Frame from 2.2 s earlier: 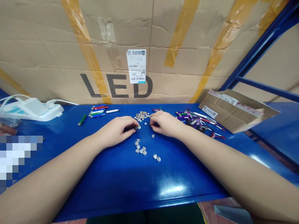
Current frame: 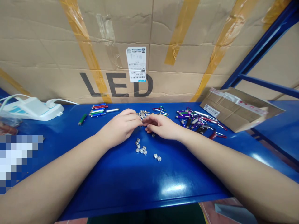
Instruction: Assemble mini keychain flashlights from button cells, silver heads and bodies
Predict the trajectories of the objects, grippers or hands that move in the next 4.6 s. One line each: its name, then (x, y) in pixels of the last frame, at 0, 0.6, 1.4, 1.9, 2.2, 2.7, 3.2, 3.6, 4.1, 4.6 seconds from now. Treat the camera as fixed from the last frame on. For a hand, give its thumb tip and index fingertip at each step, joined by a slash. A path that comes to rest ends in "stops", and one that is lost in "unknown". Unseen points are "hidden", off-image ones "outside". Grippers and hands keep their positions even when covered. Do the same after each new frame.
black flashlight body: hidden (135, 129) (131, 122) (136, 125) (136, 125) (136, 124) (135, 120) (134, 124) (127, 122) (126, 121)
left hand: (137, 123)/(142, 127) (136, 126)/(139, 132) (135, 122)/(137, 120) (140, 126)/(141, 127) (141, 127)/(141, 128) (140, 126)/(142, 126) (135, 123)/(139, 119) (132, 125)/(138, 127) (129, 124)/(136, 125) (129, 120)/(135, 121)
right hand: (149, 127)/(142, 124) (149, 128)/(142, 127) (147, 133)/(146, 136) (145, 123)/(146, 127) (144, 124)/(145, 127) (148, 121)/(146, 123) (148, 123)/(145, 123) (148, 126)/(144, 127) (148, 128)/(144, 128) (147, 128)/(143, 128)

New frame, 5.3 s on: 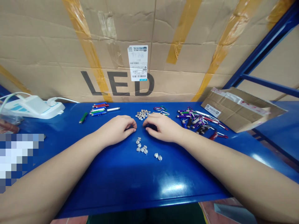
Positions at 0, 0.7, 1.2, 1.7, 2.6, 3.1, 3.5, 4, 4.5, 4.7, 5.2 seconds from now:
black flashlight body: (130, 122) (132, 124) (125, 119) (130, 123) (137, 121) (139, 122) (139, 121) (139, 121) (139, 122) stops
left hand: (136, 129)/(136, 130) (138, 126)/(142, 122) (128, 123)/(131, 118) (136, 124)/(132, 116) (142, 126)/(138, 120) (142, 125)/(139, 121) (142, 125)/(139, 121) (142, 124)/(139, 120) (142, 125)/(140, 122) (142, 126)/(143, 122) (138, 125)/(143, 124)
right hand: (148, 128)/(144, 128) (144, 126)/(150, 124) (148, 122)/(148, 118) (149, 122)/(149, 117) (147, 121)/(148, 116) (147, 123)/(146, 119) (147, 123)/(145, 119) (147, 122)/(147, 122) (148, 124)/(149, 127) (148, 126)/(148, 129) (153, 118)/(150, 117)

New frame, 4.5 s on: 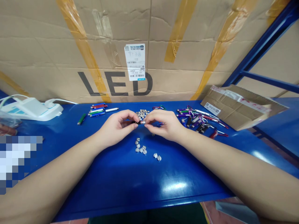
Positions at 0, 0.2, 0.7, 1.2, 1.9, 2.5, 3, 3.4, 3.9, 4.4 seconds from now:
right hand: (146, 124)/(147, 127) (146, 127)/(146, 129) (151, 118)/(148, 117) (147, 121)/(144, 119) (155, 124)/(154, 125) (147, 124)/(149, 129) (147, 125)/(148, 130) (150, 118)/(147, 114) (150, 120)/(150, 120) (149, 121)/(151, 124)

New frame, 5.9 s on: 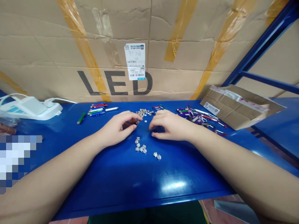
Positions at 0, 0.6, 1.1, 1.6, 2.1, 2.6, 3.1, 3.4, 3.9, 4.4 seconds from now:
black flashlight body: (133, 123) (138, 125) (139, 124) (141, 124) (140, 123) (139, 124) (138, 125) (138, 126) (138, 128) (134, 122)
silver flashlight end cap: (153, 133) (145, 123) (144, 123) (146, 123) (144, 122) (144, 124) (144, 124) (144, 126) (144, 128) (141, 121)
left hand: (137, 126)/(142, 121) (144, 128)/(145, 124) (145, 124)/(146, 124) (142, 125)/(146, 124) (142, 123)/(144, 123) (142, 126)/(140, 131) (142, 127)/(141, 128) (142, 128)/(141, 128) (141, 130)/(141, 129) (139, 125)/(139, 123)
right hand: (153, 133)/(152, 133) (148, 124)/(147, 124) (148, 124)/(150, 128) (146, 124)/(150, 121) (144, 125)/(147, 124) (146, 126)/(149, 132) (144, 125)/(150, 132) (142, 121)/(153, 135) (142, 125)/(152, 133) (158, 114)/(154, 113)

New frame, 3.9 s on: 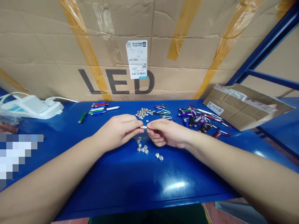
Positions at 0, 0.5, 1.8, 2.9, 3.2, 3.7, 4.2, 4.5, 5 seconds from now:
black flashlight body: (140, 128) (135, 121) (133, 123) (133, 121) (133, 119) (139, 121) (174, 114) hidden hidden
silver flashlight end cap: (146, 128) (143, 120) (141, 121) (140, 117) (140, 116) (147, 119) (181, 109) hidden hidden
dark carabiner clip: hidden (158, 111) (150, 115) (147, 114) (145, 118) (155, 116) (186, 104) hidden hidden
left hand: (143, 131)/(143, 129) (141, 124)/(140, 122) (141, 125)/(140, 126) (141, 120)/(137, 127) (140, 119)/(136, 126) (139, 124)/(138, 125) (138, 127)/(137, 129) stops
right hand: (144, 125)/(154, 133) (160, 113)/(156, 112) (150, 117)/(156, 115) (146, 121)/(147, 112) (145, 125)/(149, 117) (160, 116)/(157, 113) (188, 103)/(184, 103) (187, 113)/(184, 116) (189, 111)/(186, 111)

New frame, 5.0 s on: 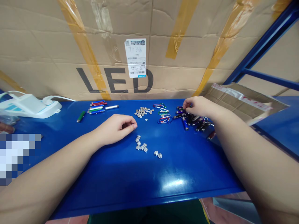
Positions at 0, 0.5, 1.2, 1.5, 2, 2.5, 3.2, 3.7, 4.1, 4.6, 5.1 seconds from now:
blue flashlight body: (97, 112) (97, 112) (100, 111) (101, 110) (114, 117) (131, 120) (133, 123) (137, 123) (137, 124) (139, 124) (136, 123)
left hand: (137, 127)/(136, 129) (136, 127)/(136, 129) (116, 115)/(119, 111) (99, 116)/(102, 111) (118, 118)/(116, 117) (135, 122)/(137, 119) (138, 125)/(139, 123) (142, 126)/(143, 124) stops
right hand: (188, 110)/(185, 110) (183, 116)/(178, 116) (175, 122)/(171, 122) (178, 123)/(176, 124) (179, 123)/(176, 122) (167, 113)/(163, 114) (165, 116)/(163, 118) (149, 122)/(149, 122) (145, 124)/(145, 125) (146, 123)/(146, 124) (153, 116)/(150, 113)

